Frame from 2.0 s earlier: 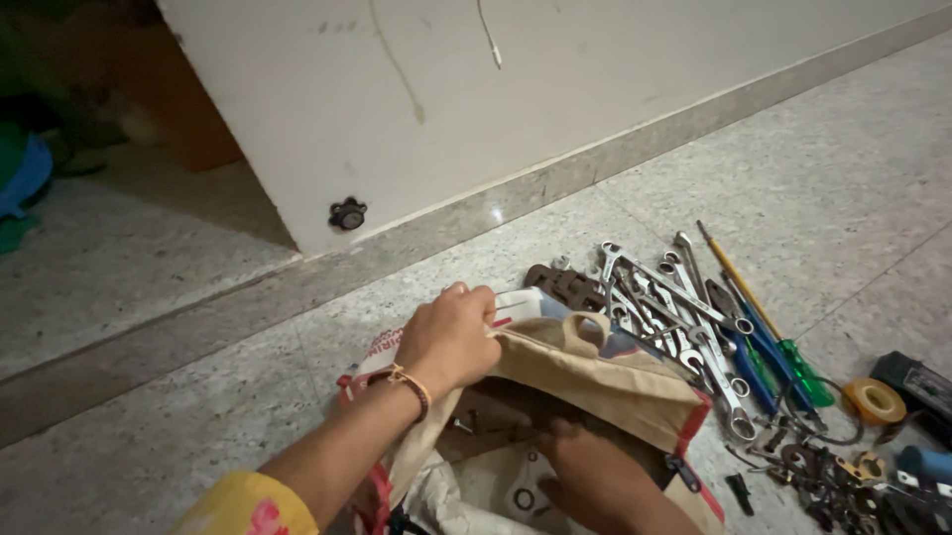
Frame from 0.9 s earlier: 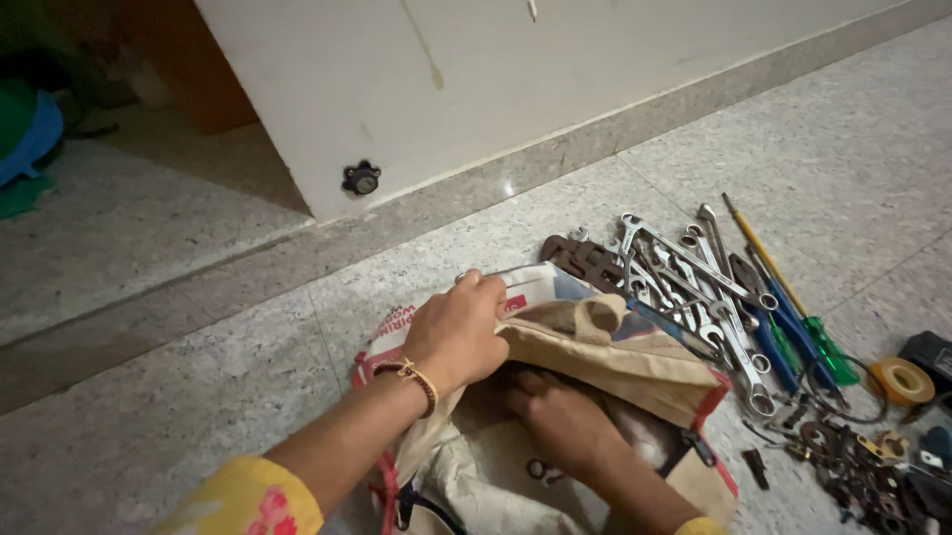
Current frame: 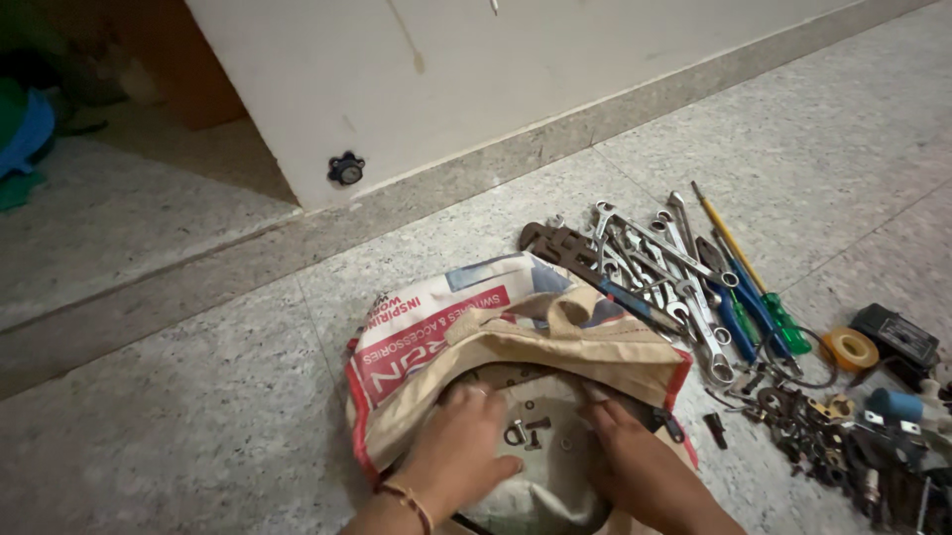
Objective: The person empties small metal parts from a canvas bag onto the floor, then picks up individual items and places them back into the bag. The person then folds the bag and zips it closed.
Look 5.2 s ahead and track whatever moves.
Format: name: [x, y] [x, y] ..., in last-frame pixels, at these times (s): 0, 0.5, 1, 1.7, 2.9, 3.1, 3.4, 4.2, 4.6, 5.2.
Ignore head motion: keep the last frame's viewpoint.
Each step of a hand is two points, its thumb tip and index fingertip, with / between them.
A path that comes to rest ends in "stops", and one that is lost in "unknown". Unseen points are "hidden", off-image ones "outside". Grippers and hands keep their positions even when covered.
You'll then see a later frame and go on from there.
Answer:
left hand: [515, 472]/[496, 411] [522, 440]/[499, 386] [508, 399]/[522, 370] [512, 393]/[519, 381] [518, 376]/[522, 376] [520, 373]/[524, 373] [510, 392]/[519, 383] [538, 450]/[534, 423] [517, 475]/[507, 409] [524, 499]/[498, 419]
right hand: [599, 470]/[583, 414] [593, 474]/[575, 422] [590, 474]/[572, 424] [590, 473]/[572, 423] [591, 474]/[572, 427] [589, 473]/[572, 425] [591, 471]/[573, 428] [591, 474]/[572, 426] [585, 458]/[574, 430] [577, 454]/[579, 435]

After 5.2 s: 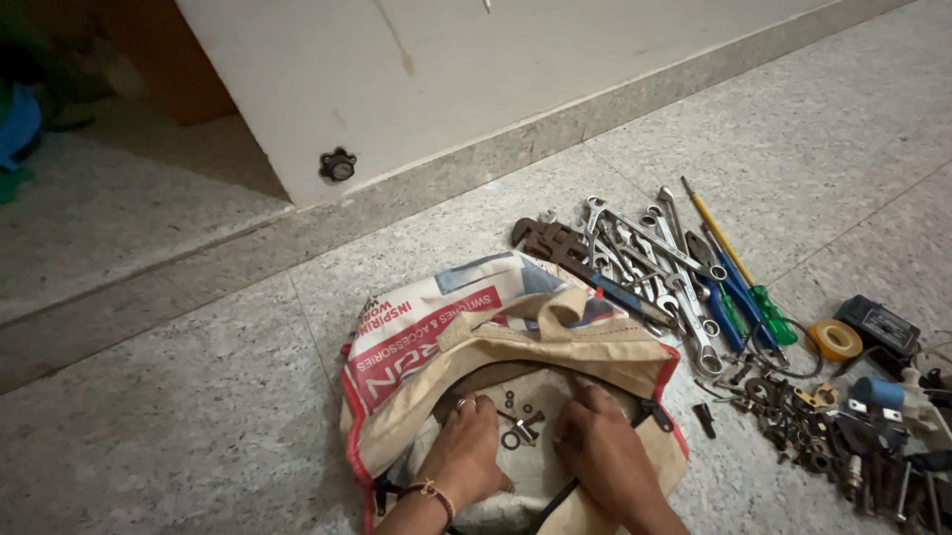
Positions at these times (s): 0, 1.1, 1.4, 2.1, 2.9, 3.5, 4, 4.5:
silver bolt: [525, 431] hidden hidden hidden [523, 425] [520, 409] [517, 396] [529, 411]
left hand: [510, 489]/[485, 411] [611, 423]/[610, 412] [611, 389]/[616, 381] [540, 401]/[547, 388] [506, 432]/[508, 409] [507, 419]/[506, 404] [505, 401]/[501, 400] [516, 418]/[512, 399]
right hand: [563, 445]/[565, 427] [632, 424]/[630, 415] [729, 424]/[725, 413] [614, 411]/[615, 399] [540, 422]/[539, 410] [554, 400]/[560, 399] [565, 403]/[577, 401] [557, 411]/[553, 398]

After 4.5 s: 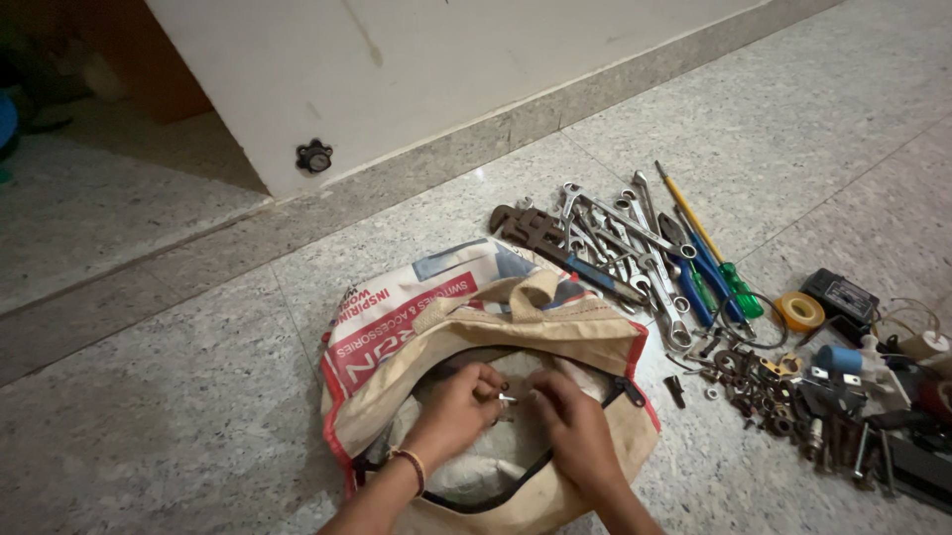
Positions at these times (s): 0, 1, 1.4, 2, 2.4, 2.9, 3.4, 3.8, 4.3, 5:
thin dark screw: [482, 391] [482, 391] [482, 391] [482, 391] [482, 391] [482, 391] hidden hidden hidden [501, 387]
left hand: [499, 405]/[494, 387] [650, 383]/[640, 386] [649, 387]/[638, 393] [625, 385]/[619, 388] [538, 367]/[539, 366] [468, 413]/[476, 376] [480, 387]/[486, 374] [472, 384]/[483, 372] [471, 380]/[482, 368] [506, 391]/[503, 386]
right hand: [537, 396]/[534, 383] [717, 410]/[722, 402] [721, 414]/[720, 406] [715, 411]/[720, 394] [653, 384]/[648, 374] [543, 419]/[537, 403] [537, 416]/[533, 401] [538, 418]/[534, 402] [538, 417]/[534, 401] [535, 397]/[534, 393]

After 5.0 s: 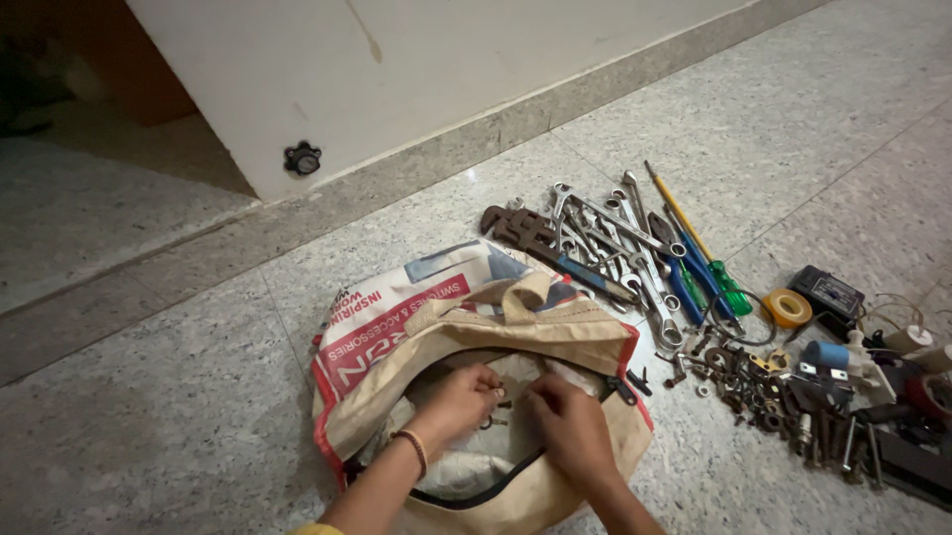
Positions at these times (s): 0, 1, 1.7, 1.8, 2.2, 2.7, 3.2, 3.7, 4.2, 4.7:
large dark ring washer: [485, 422] [485, 422] [485, 422] [485, 422] [485, 422] [485, 422] [485, 422] [485, 422] [478, 410] [472, 400]
left hand: [503, 393]/[500, 388] [652, 377]/[643, 368] [665, 379]/[674, 366] [664, 381]/[672, 371] [685, 374]/[690, 359] [662, 368]/[668, 353] [542, 373]/[545, 368] [489, 426]/[490, 401] [492, 421]/[492, 420] [490, 403]/[482, 399]
right hand: [532, 399]/[531, 395] [721, 380]/[719, 374] [759, 379]/[747, 369] [763, 377]/[747, 368] [763, 375]/[747, 369] [746, 378]/[733, 373] [623, 390]/[615, 386] [549, 425]/[544, 409] [547, 427]/[542, 411] [539, 428]/[536, 410]

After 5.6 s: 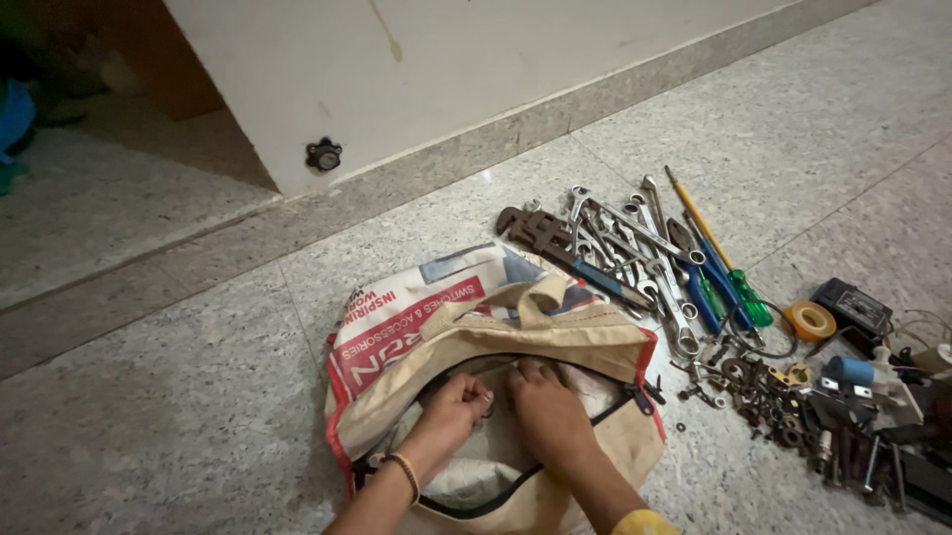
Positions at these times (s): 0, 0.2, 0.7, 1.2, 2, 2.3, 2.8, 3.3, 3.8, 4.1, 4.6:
large dark ring washer: [486, 407] [486, 407] hidden hidden [706, 412] [702, 413] [707, 414] [712, 416] [718, 417] hidden hidden
left hand: [492, 396]/[490, 399] [490, 395]/[488, 399] [517, 381]/[516, 383] [684, 382]/[674, 380] [713, 397]/[703, 397] [708, 400]/[701, 397] [713, 384]/[728, 375] [604, 373]/[608, 369] [544, 498]/[535, 411] [536, 486]/[529, 391] [456, 334]/[495, 300]
right hand: [521, 401]/[514, 382] [522, 400]/[519, 379] [571, 386]/[578, 372] [779, 374]/[788, 373] [797, 401]/[787, 393] [796, 398]/[786, 390] [791, 406]/[783, 398] [696, 433]/[676, 400] [633, 501]/[595, 453] [630, 472]/[614, 426] [645, 455]/[626, 425]

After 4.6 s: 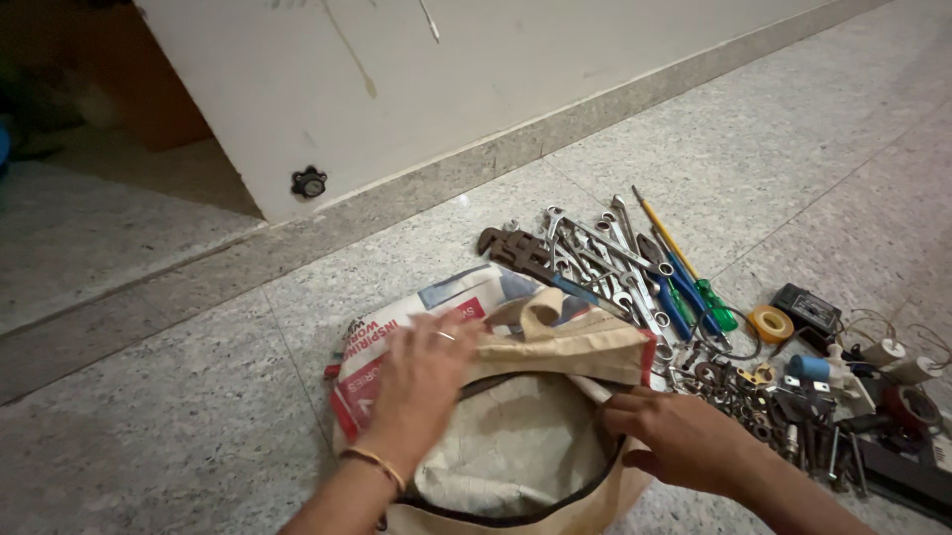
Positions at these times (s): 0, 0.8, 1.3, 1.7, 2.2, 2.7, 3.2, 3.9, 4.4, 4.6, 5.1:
beige canvas bag with red trim: [491, 404] [477, 368] [485, 352] [486, 347] [494, 358] [490, 371] [497, 379] [499, 380] [489, 383] stops
left hand: [436, 358]/[471, 323] [402, 233]/[400, 213] [414, 243]/[417, 224] [438, 233]/[439, 211] [450, 252]/[450, 227] [450, 263]/[448, 240] [449, 269]/[446, 245] [454, 280]/[448, 257] [437, 295]/[442, 293] [463, 317]/[460, 311] [451, 337]/[464, 291]
right hand: [624, 464]/[605, 437] [621, 437]/[627, 433] [628, 443]/[616, 434] [601, 336]/[612, 315] [579, 349]/[569, 341] [528, 382]/[534, 367] [540, 369]/[540, 376] [518, 388]/[519, 396] [676, 337]/[673, 344] [713, 357]/[704, 358] [699, 340]/[691, 337]

